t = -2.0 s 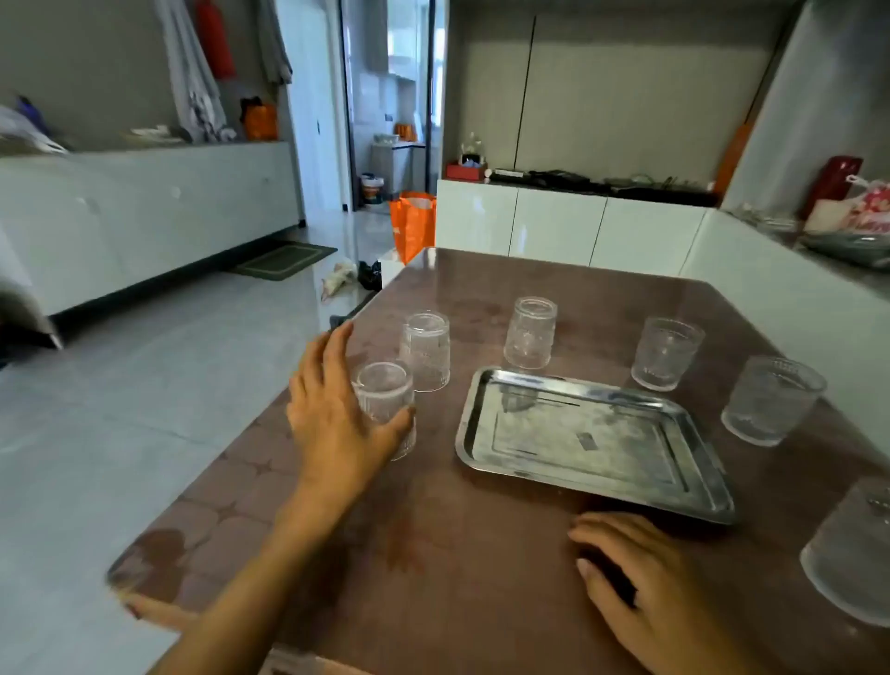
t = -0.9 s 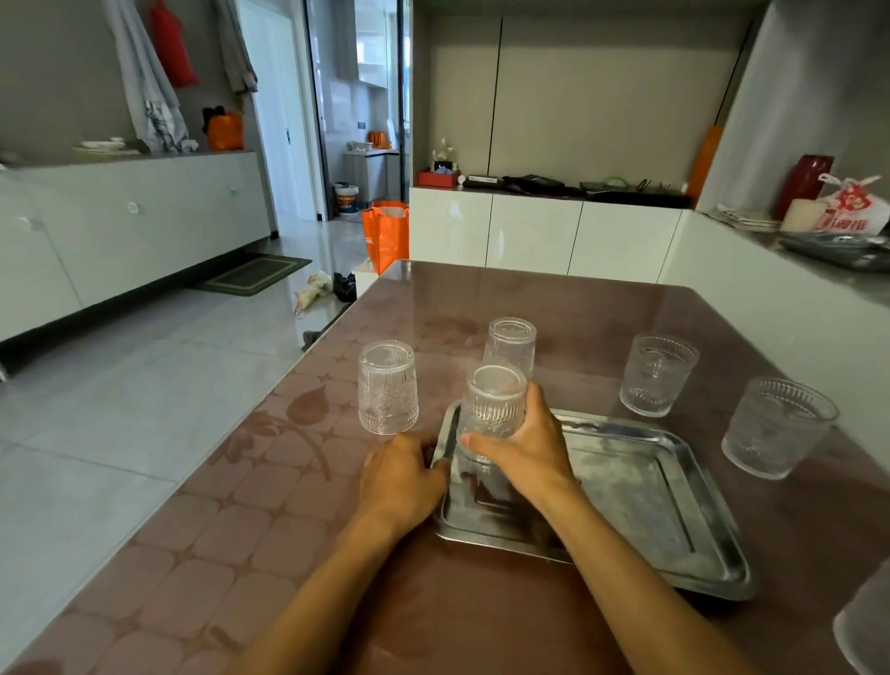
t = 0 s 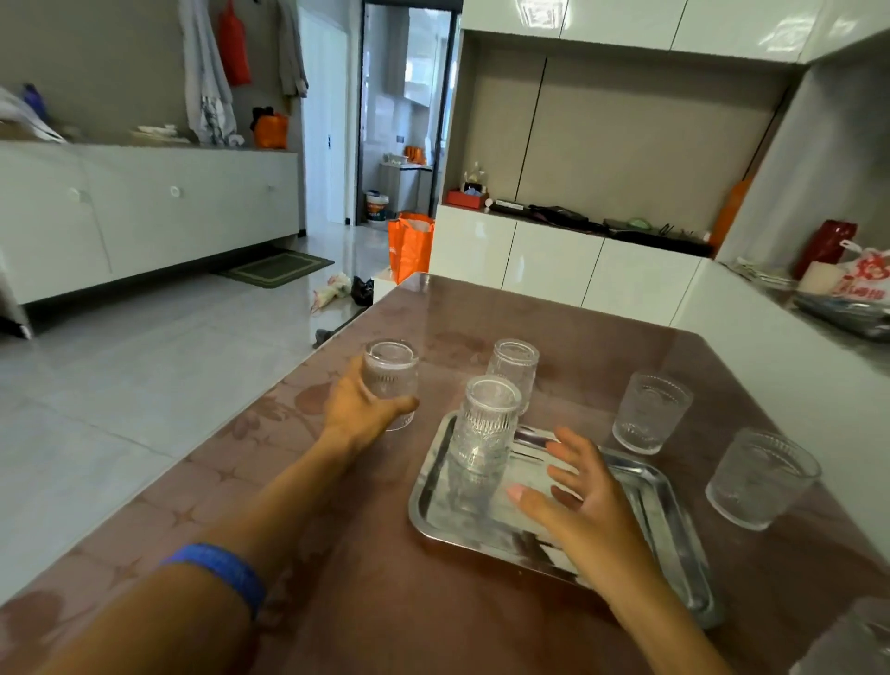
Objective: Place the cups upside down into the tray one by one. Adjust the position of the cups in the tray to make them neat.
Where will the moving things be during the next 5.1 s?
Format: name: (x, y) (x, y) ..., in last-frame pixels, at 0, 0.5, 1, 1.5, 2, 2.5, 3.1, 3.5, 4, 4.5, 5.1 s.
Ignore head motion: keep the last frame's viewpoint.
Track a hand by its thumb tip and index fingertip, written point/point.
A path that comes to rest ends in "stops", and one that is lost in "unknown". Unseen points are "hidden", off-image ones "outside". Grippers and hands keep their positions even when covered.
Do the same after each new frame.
clear ribbed glass cup: (391, 383) (554, 445) (555, 442) stops
clear ribbed glass cup: (761, 479) (761, 479) (761, 479) (761, 479) (761, 479) (761, 479) (761, 479) (761, 479) (763, 477) (707, 487) (484, 461)
clear ribbed glass cup: (848, 643) (848, 643) (848, 643) (848, 643) (848, 643) (769, 528) (626, 467) (618, 460) stops
left hand: (420, 401)/(382, 361) (543, 503)/(549, 406) (446, 453)/(441, 462) (449, 447)/(442, 467) (432, 459)/(433, 469) (428, 458)/(441, 453) (431, 459)/(439, 452) (432, 458)/(441, 453) (433, 459)/(441, 455) (505, 508)/(499, 427) (525, 492)/(487, 418)
right hand: (505, 490)/(546, 425) (512, 464)/(554, 416) (526, 456)/(569, 420) (533, 474)/(585, 435) (816, 636)/outside (709, 556)/(777, 489) (600, 459)/(636, 408) (599, 492)/(646, 451) (747, 498)/(770, 450) (744, 491)/(739, 504) (558, 502)/(575, 472)

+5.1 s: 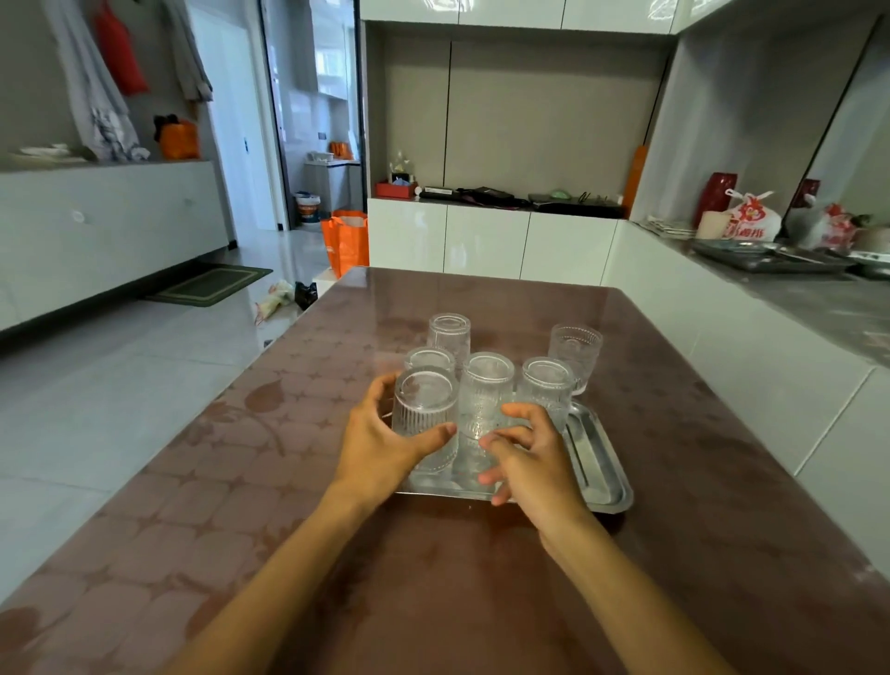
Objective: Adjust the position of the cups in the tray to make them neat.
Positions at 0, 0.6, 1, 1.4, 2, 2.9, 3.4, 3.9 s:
clear ribbed glass cup: (449, 341) (449, 341) (447, 337) (453, 300) (499, 425) (490, 436) stops
clear ribbed glass cup: (573, 358) (573, 358) (573, 358) (573, 358) (573, 358) (573, 353) (613, 335) (516, 370)
left hand: (459, 433)/(419, 379) (383, 377)/(389, 376) (397, 404)/(401, 395) (396, 404)/(398, 399) (389, 432)/(398, 425) (396, 422)/(401, 409) (357, 389)/(356, 360) (555, 405)/(504, 321)
right hand: (490, 439)/(500, 411) (490, 398)/(496, 367) (427, 337)/(441, 302) (439, 289)/(470, 255) (466, 424)/(500, 385) (581, 373)/(584, 322) (635, 335)/(632, 338) (570, 383)/(557, 382)

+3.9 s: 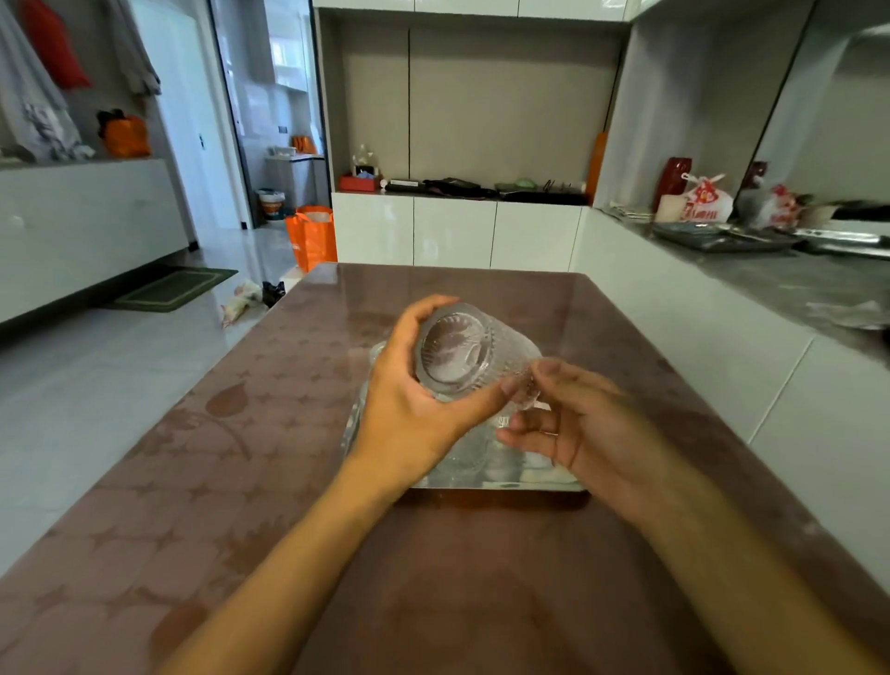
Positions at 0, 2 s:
clear ribbed glass cup: (476, 358) (524, 427)
left hand: (510, 389)/(459, 308) (346, 398)/(365, 357)
right hand: (527, 367)/(516, 367) (553, 408)/(543, 354)

